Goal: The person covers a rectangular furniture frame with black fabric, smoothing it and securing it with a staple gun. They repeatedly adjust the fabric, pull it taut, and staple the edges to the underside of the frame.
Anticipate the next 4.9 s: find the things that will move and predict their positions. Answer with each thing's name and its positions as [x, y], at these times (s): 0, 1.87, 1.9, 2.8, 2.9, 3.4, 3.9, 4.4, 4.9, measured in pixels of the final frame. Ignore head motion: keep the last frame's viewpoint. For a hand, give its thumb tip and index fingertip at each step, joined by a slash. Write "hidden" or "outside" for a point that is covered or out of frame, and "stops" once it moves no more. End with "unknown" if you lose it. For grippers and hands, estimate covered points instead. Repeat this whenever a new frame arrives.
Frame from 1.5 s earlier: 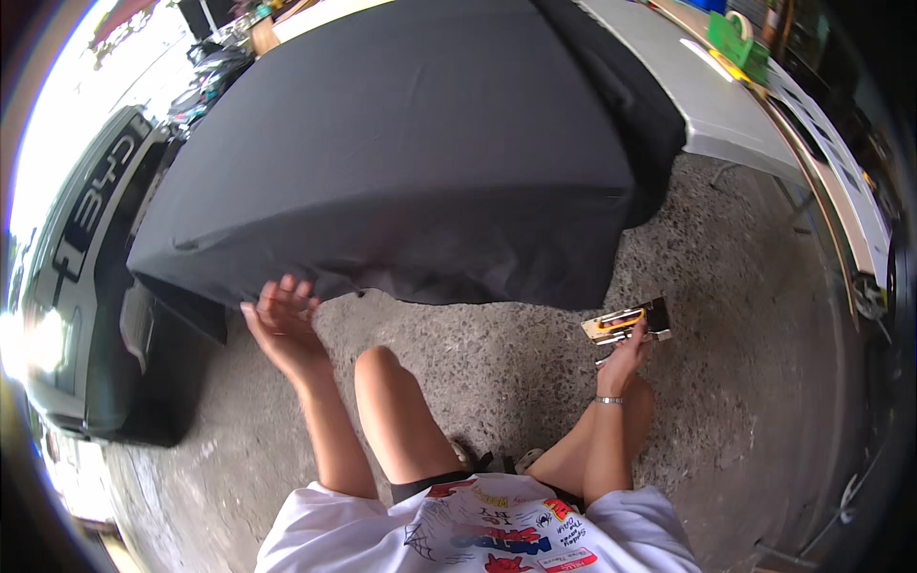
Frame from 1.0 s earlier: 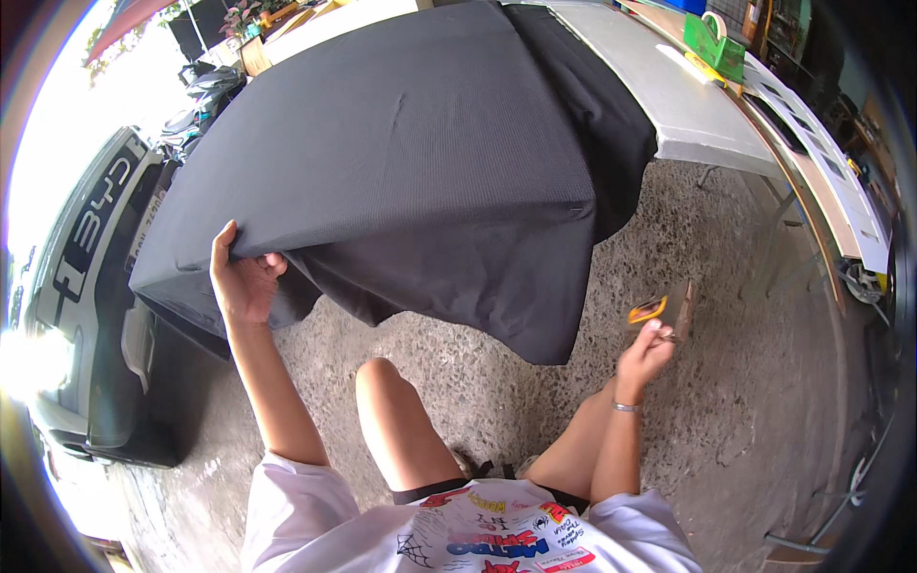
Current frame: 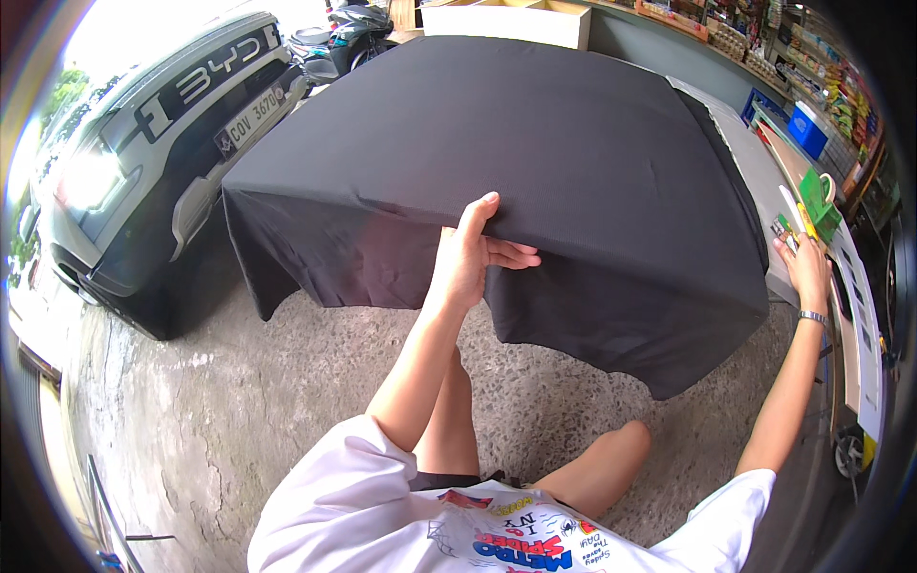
metal staple gun with yellow handle: [784, 231] [780, 237] [780, 237] [784, 232] [789, 236] [799, 259] [787, 238] [787, 221] [628, 99]
rectangular frame covered in black fabric: [502, 165] [568, 192] [570, 192] [546, 178] [544, 175] [520, 167] [529, 162] [503, 155] [445, 157]
left hand: [487, 194]/[509, 207] [455, 201]/[485, 206] [453, 200]/[486, 208] [288, 163]/[317, 177] [294, 164]/[315, 171] [291, 195]/[305, 193] [323, 183]/[339, 186] [339, 178]/[356, 177] [483, 168]/[488, 191]
right hand: [779, 242]/[800, 240] [770, 243]/[797, 245] [769, 243]/[795, 245] [777, 236]/[799, 237] [786, 235]/[804, 230] [723, 301]/[736, 263] [786, 244]/[800, 226] [794, 233]/[807, 233] [652, 117]/[661, 103]

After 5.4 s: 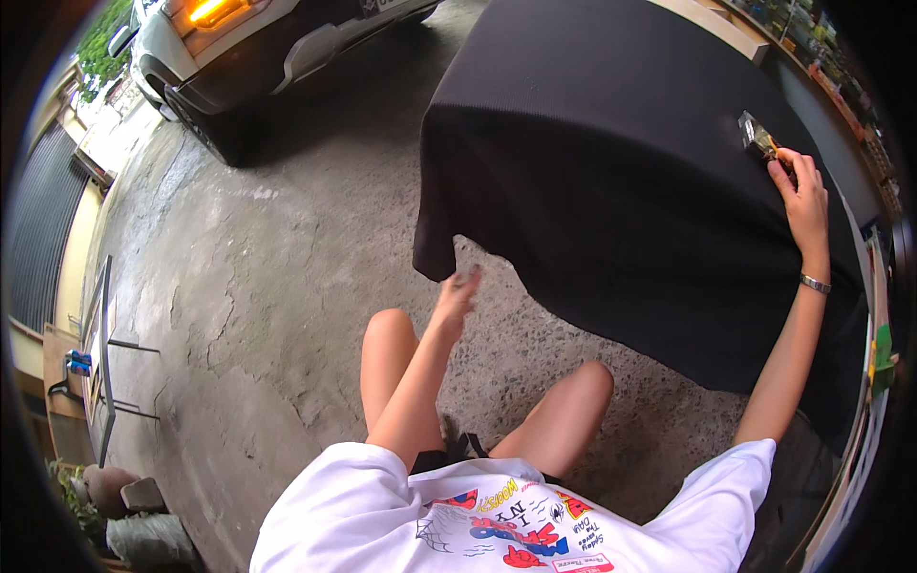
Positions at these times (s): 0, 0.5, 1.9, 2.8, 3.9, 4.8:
metal staple gun with yellow handle: [761, 140] [767, 150] [788, 172] stops
rectangular frame covered in black fabric: [623, 107] [645, 116] [666, 144] [670, 151] [665, 156] [662, 161]
left hand: [470, 269]/[471, 274] [479, 110]/[467, 125] [515, 189]/[476, 193] [524, 177]/[537, 126] [537, 184]/[502, 165] [508, 168]/[485, 162]
right hand: [775, 166]/[780, 155] [780, 172]/[787, 158] [544, 284]/[535, 248] [536, 184]/[548, 158] [537, 175]/[535, 149] [537, 394]/[545, 359]

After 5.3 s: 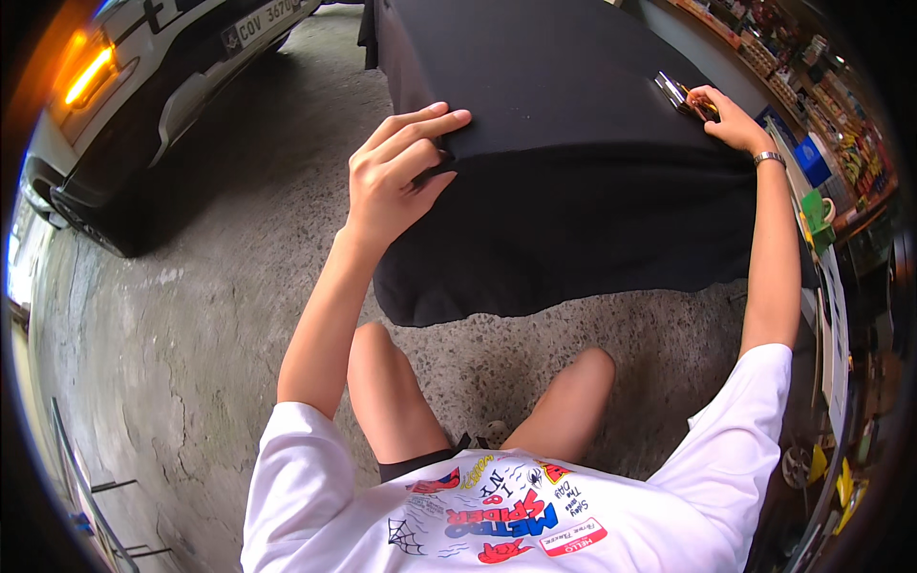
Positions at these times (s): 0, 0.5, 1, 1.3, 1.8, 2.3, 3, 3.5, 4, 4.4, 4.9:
metal staple gun with yellow handle: [682, 97] [743, 89] [498, 234] [493, 221] [494, 219] [496, 218] [505, 307] [628, 417] [686, 493] [794, 313] [770, 210]
rectangular frame covered in black fabric: [559, 107] [562, 106] [575, 115] [575, 115] [575, 115] [574, 117] [558, 121] [609, 100] stops
right hand: [706, 121]/[692, 97] [733, 116]/[745, 103] [467, 265]/[473, 274] [461, 251]/[471, 263] [462, 242]/[472, 257] [455, 235]/[466, 247] [494, 324]/[500, 333] [620, 424]/[630, 425] [675, 506]/[674, 506] [785, 326]/[782, 333] [773, 232]/[766, 230]

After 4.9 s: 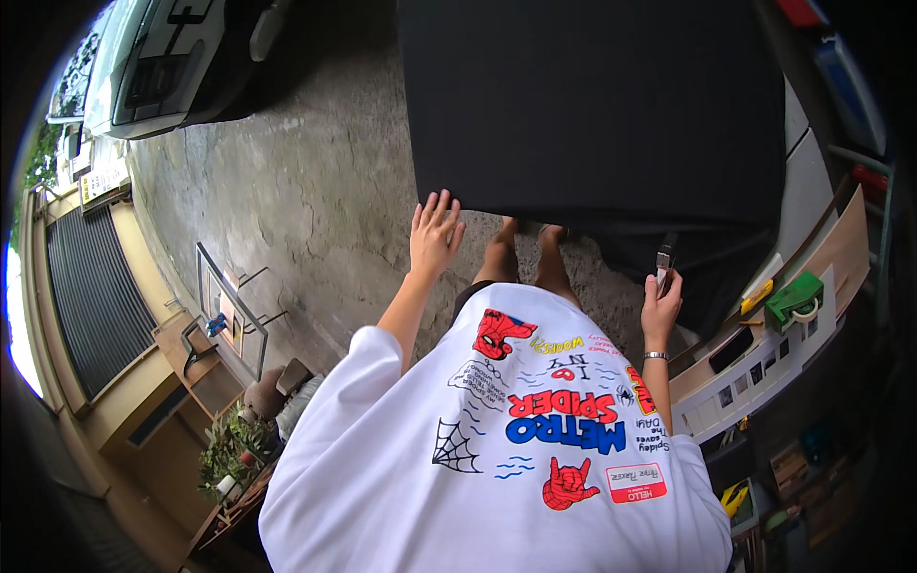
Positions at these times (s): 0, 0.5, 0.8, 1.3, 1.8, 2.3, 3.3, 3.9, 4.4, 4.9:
metal staple gun with yellow handle: [665, 264] [622, 311] [603, 308] [605, 338] [715, 352] [708, 364] [795, 227] [795, 217] [797, 219] [800, 234]
rectangular frame covered in black fabric: [595, 107] [595, 107] [595, 107] [595, 107] [595, 107] [595, 107] [595, 107] [595, 107] [595, 107] [610, 38]
left hand: [458, 221]/[456, 200] [455, 195]/[454, 189] [446, 190]/[444, 189] [464, 214]/[454, 176] [470, 219]/[472, 222] [505, 194]/[510, 204] [471, 272]/[465, 277] [500, 235]/[495, 236] [485, 268]/[479, 271] [495, 237]/[488, 237]
right hand: [652, 277]/[667, 268] [608, 320]/[620, 315] [590, 320]/[602, 315] [593, 345]/[608, 344] [703, 349]/[710, 363] [702, 356]/[707, 371] [792, 219]/[790, 224] [793, 207]/[797, 215] [795, 208]/[804, 215] [692, 210]/[700, 201]

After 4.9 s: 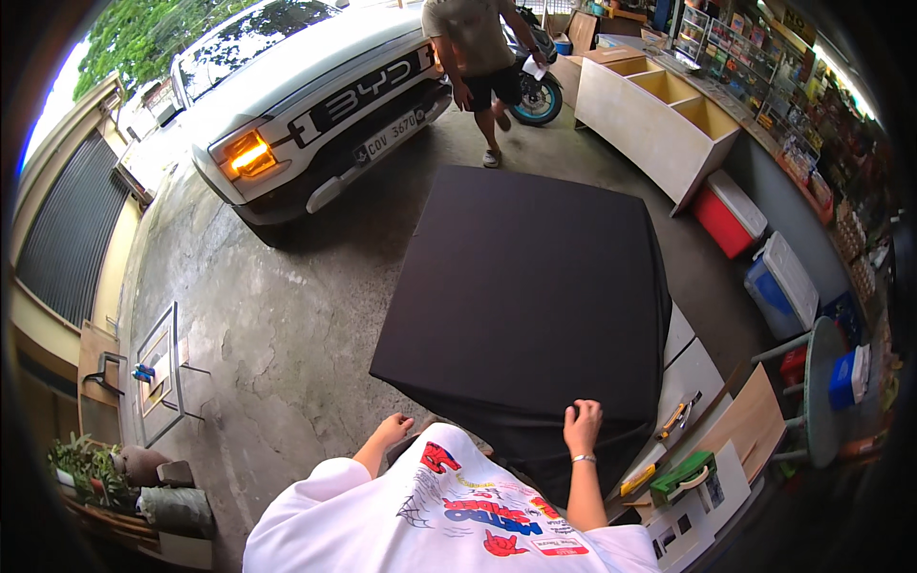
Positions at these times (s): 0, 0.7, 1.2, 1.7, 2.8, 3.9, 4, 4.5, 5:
rectangular frame covered in black fabric: [530, 289] [526, 290] [521, 293] [512, 307] [505, 310] [490, 298] [481, 297] [480, 295] [469, 294]
left hand: [413, 420]/[407, 421] [455, 392]/[459, 400] [381, 433]/[381, 442] [405, 437]/[406, 437] [360, 323]/[367, 331] [384, 332]/[388, 332] [372, 319]/[376, 321] [353, 293]/[345, 300] [342, 294]/[341, 301]
right hand: [570, 410]/[578, 404] [543, 428]/[549, 427] [556, 426]/[562, 423] [518, 358]/[521, 353] [507, 446]/[515, 448] [405, 414]/[430, 415] [407, 397]/[425, 402] [585, 345]/[601, 348] [604, 335]/[621, 342]

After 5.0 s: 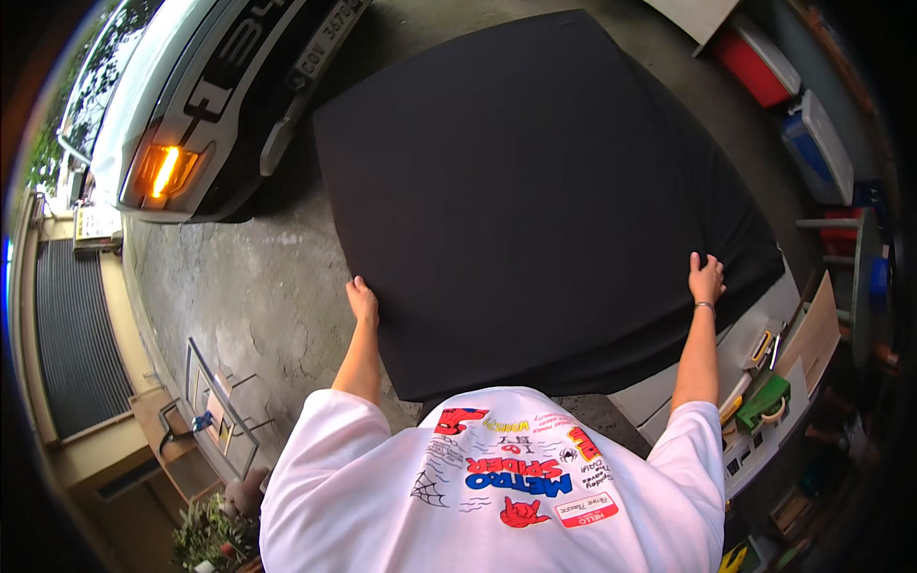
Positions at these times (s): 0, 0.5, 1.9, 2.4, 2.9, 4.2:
rectangular frame covered in black fabric: [509, 208] [506, 206] [569, 215] [590, 203] [600, 216] [617, 237]
left hand: [355, 275]/[358, 280] [330, 189]/[331, 192] [504, 42]/[500, 20] [477, 79]/[471, 67] [529, 46]/[529, 38] [504, 358]/[496, 350]
right hand: [693, 253]/[709, 256] [620, 358]/[632, 379] [413, 337]/[407, 355] [403, 280]/[387, 289] [418, 210]/[402, 217] [604, 442]/[592, 430]

